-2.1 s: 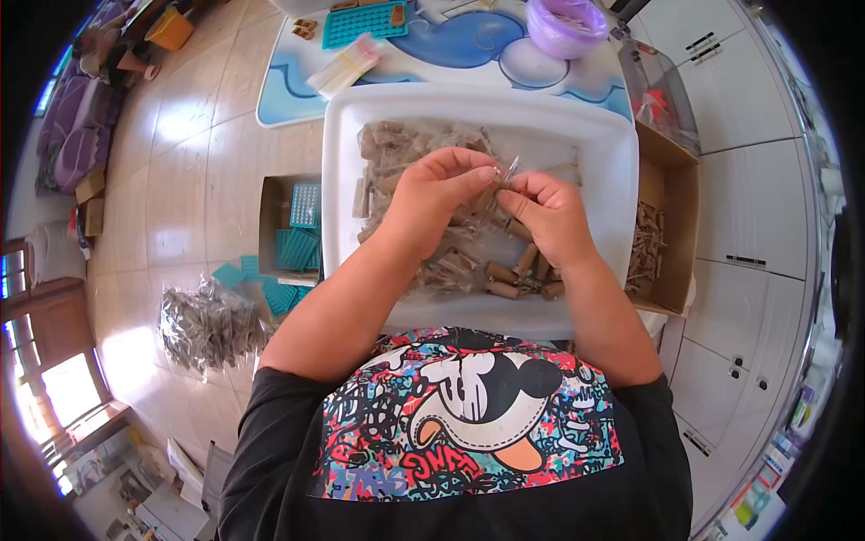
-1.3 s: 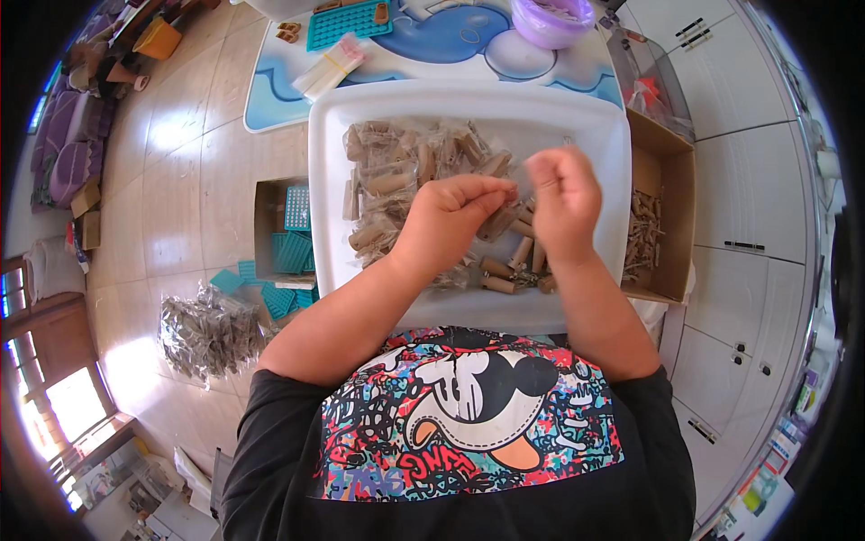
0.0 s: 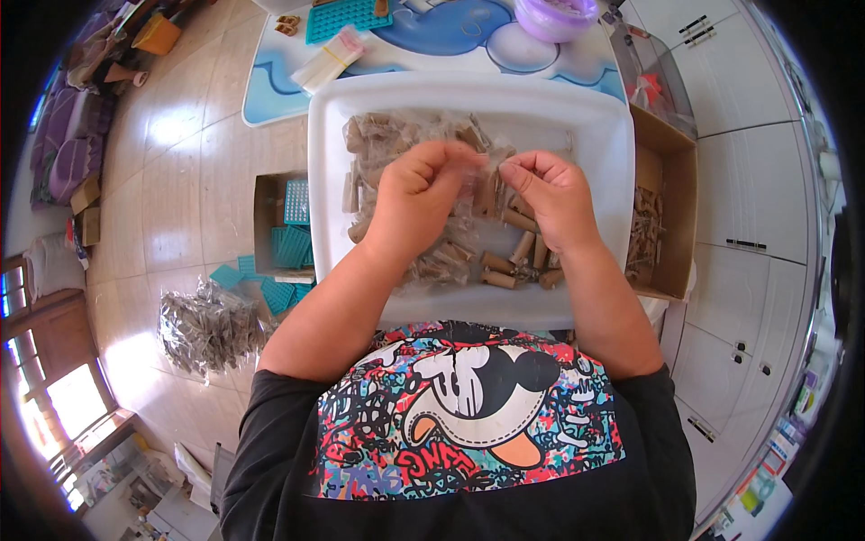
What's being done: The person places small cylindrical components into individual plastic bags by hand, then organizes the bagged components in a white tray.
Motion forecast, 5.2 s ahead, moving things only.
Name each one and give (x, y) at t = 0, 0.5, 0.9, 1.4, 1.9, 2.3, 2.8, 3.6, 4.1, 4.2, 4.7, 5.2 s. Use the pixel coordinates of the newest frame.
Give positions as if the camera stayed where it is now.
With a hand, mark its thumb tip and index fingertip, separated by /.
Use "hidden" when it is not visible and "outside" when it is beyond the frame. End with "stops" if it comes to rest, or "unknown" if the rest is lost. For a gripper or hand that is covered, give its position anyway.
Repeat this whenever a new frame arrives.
brown cylindrical component: (539, 252) (539, 252) (544, 252) (495, 167) (504, 170) (506, 187) (512, 178) (517, 158) (497, 163) (497, 165) (556, 136) (524, 152)
small clear plastic bag: hidden hidden hidden hidden hidden hidden hidden hidden hidden (296, 77) (444, 145) (472, 176)
left hand: (463, 169)/(477, 167) (482, 179)/(497, 156) (520, 270)/(523, 255) (477, 149)/(479, 155) (502, 164)/(495, 153) (504, 165)/(502, 146) (513, 183)/(515, 176) (428, 132)/(410, 109) (308, 74)/(295, 80) (289, 78)/(282, 77) (419, 128)/(417, 134) (469, 166)/(465, 159)
right hand: (507, 165)/(501, 167) (579, 125)/(562, 124) (568, 130)/(550, 130) (513, 169)/(510, 162) (530, 155)/(522, 164) (534, 152)/(522, 161) (562, 142)/(544, 148) (529, 165)/(525, 146) (513, 170)/(510, 153) (512, 171)/(508, 154) (559, 152)/(570, 127) (529, 167)/(538, 142)

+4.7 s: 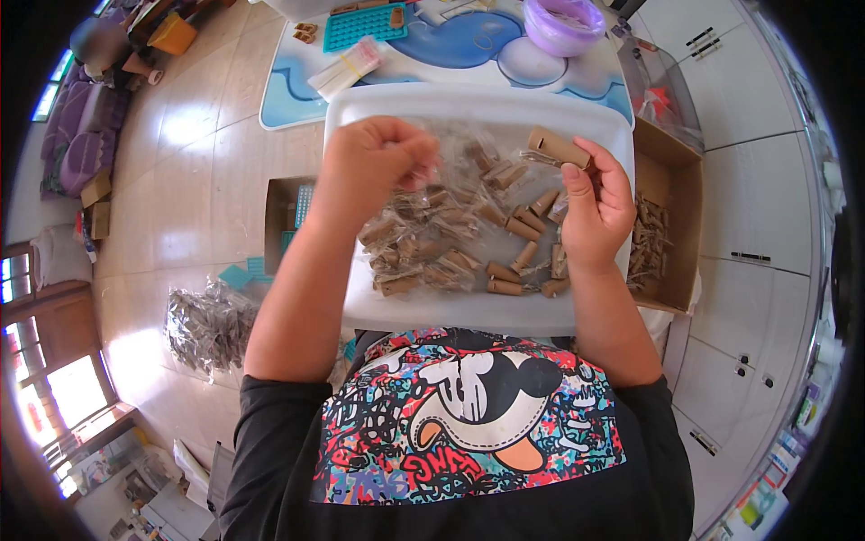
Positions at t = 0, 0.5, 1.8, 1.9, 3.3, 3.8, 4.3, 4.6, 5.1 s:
brown cylindrical component: (558, 149) (527, 165) (508, 204) (509, 204) (493, 217) (497, 221) (483, 198) stops
small clear plastic bag: (453, 157) (479, 187) (505, 197) (505, 197) (494, 210) (499, 215) (490, 191) stops
left hand: (430, 140)/(428, 145) (476, 177)/(472, 170) (481, 184)/(486, 180) (483, 185)/(488, 180) (497, 190)/(502, 183) (503, 196)/(506, 192) (475, 166)/(478, 163) stops
right hand: (561, 165)/(573, 141) (534, 179)/(542, 155) (529, 182)/(528, 176) (530, 180)/(531, 174) (512, 186)/(514, 172) (525, 172)/(526, 175) (526, 166)/(521, 168) (518, 173)/(515, 176) (520, 174)/(515, 176)

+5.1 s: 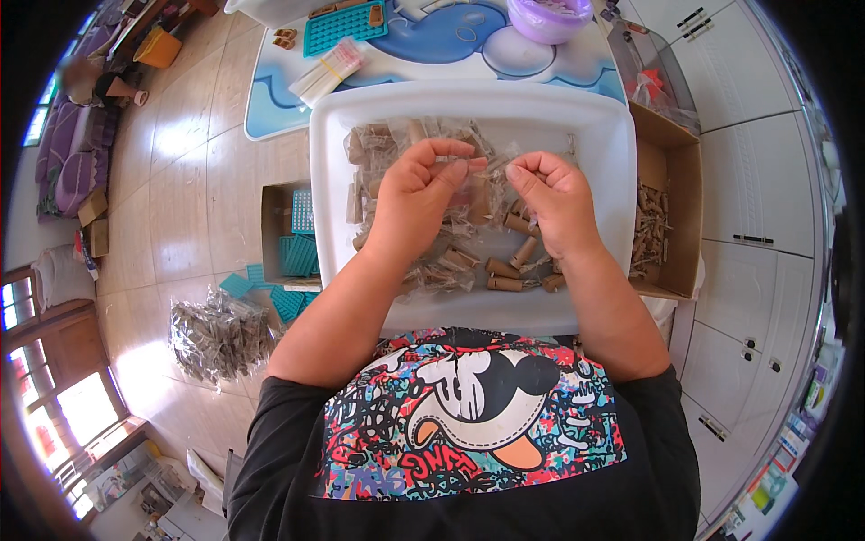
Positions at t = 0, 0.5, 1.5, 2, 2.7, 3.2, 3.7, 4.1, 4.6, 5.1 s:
brown cylindrical component: (504, 269) (504, 269) (505, 231) (504, 209) (514, 180) (498, 182) (486, 176) (484, 171) (493, 163) (504, 158)
small clear plastic bag: hidden hidden hidden hidden hidden hidden hidden hidden (322, 82) (297, 98)
left hand: (462, 161)/(471, 157) (456, 170)/(474, 171) (522, 268)/(535, 252) (492, 207)/(495, 201) (504, 201)/(503, 182) (483, 180)/(486, 168) (478, 170)/(482, 154) (478, 172)/(474, 147) (306, 82)/(283, 82) (285, 94)/(286, 92)
right hand: (514, 170)/(509, 172) (516, 164)/(511, 169) (594, 126)/(573, 122) (544, 151)/(534, 149) (546, 147)/(537, 156) (531, 161)/(523, 165) (497, 189)/(513, 187) (499, 185)/(504, 160) (512, 174)/(514, 156) (521, 170)/(526, 150)

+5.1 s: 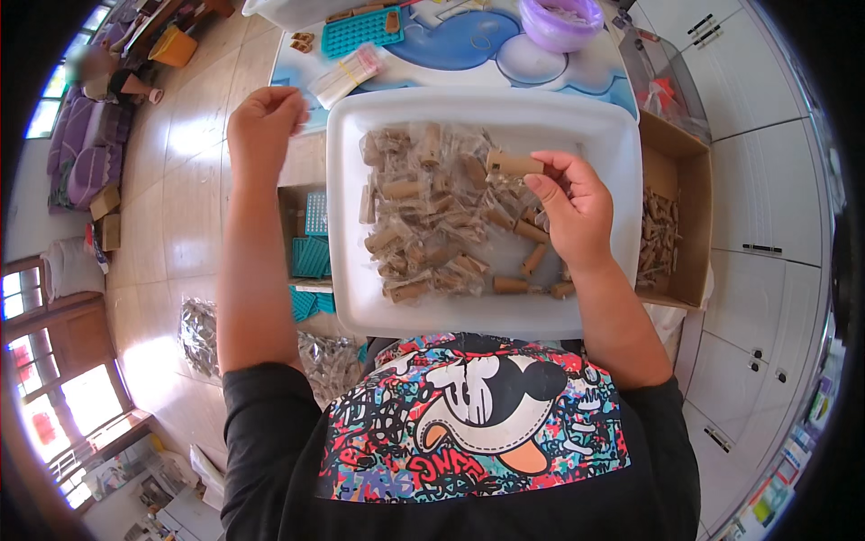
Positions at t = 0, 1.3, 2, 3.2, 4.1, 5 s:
brown cylindrical component: (515, 165) (495, 181) (479, 220) (497, 223) (497, 227) (491, 212)
small clear plastic bag: (315, 101) (488, 196) (483, 215) (497, 220) (500, 223) (496, 205)
left hand: (303, 97)/(304, 96) (486, 190)/(489, 188) (487, 189)/(493, 185) (495, 196)/(502, 185) (498, 202)/(506, 188) (474, 181)/(480, 174)
right hand: (532, 178)/(537, 158) (526, 184)/(521, 169) (504, 200)/(501, 193) (506, 190)/(513, 181) (508, 186)/(517, 180) (521, 178)/(518, 181)

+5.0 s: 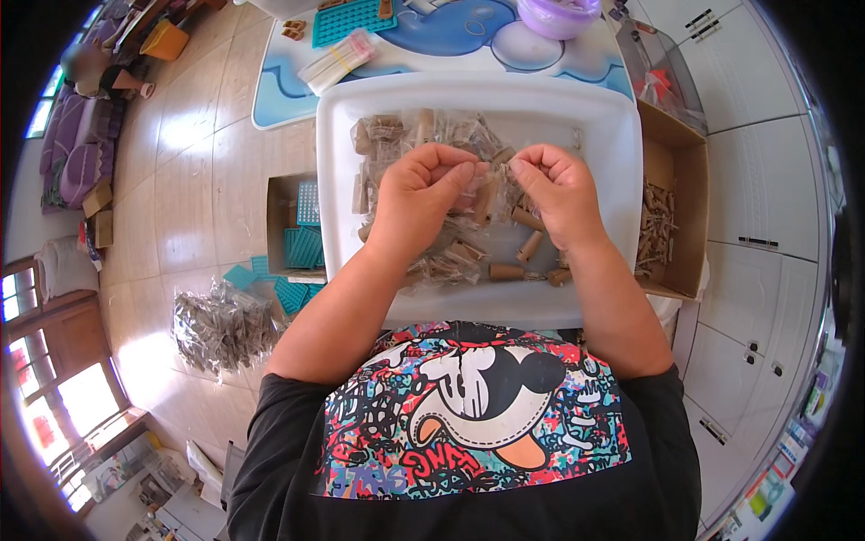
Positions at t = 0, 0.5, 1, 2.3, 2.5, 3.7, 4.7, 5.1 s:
brown cylindrical component: (506, 272) (506, 272) (506, 272) (495, 178) (492, 160) (497, 165) (491, 169) (542, 137)
small clear plastic bag: hidden hidden hidden hidden hidden hidden (307, 76) (435, 139)
left hand: (468, 166)/(474, 159) (455, 170)/(470, 166) (401, 132)/(385, 90) (489, 177)/(488, 173) (472, 156)/(476, 156) (489, 172)/(493, 160) (296, 81)/(289, 78) (409, 116)/(405, 120)
right hand: (516, 163)/(513, 167) (517, 160)/(511, 165) (559, 129)/(546, 133) (505, 179)/(508, 175) (540, 155)/(523, 164) (508, 178)/(507, 176) (504, 175)/(501, 158) (545, 155)/(551, 132)

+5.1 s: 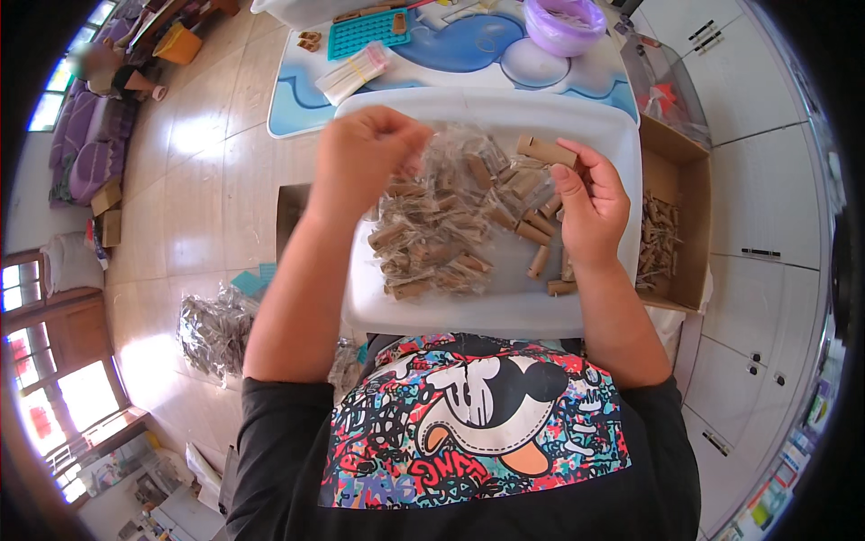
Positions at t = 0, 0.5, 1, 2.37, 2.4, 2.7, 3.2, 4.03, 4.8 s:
brown cylindrical component: (546, 151) (530, 160) (515, 174) (490, 197) (489, 199) (488, 199) (490, 198) (490, 202) (497, 205)
small clear plastic bag: (443, 153) (484, 189) (472, 185) (500, 199) (499, 199) (502, 196) (505, 195) (506, 195) (496, 199)
left hand: (418, 130)/(414, 134) (474, 182)/(468, 178) (472, 186)/(465, 179) (485, 173)/(490, 177) (486, 176)/(490, 179) (485, 178)/(493, 174) (486, 178)/(493, 170) (485, 181)/(496, 175) (478, 173)/(487, 169)
right hand: (549, 169)/(555, 147) (541, 173)/(550, 148) (530, 184)/(529, 158) (525, 171)/(520, 168) (525, 171)/(521, 168) (547, 159)/(544, 164) (531, 171)/(534, 175) (601, 143)/(589, 147) (525, 176)/(519, 174)

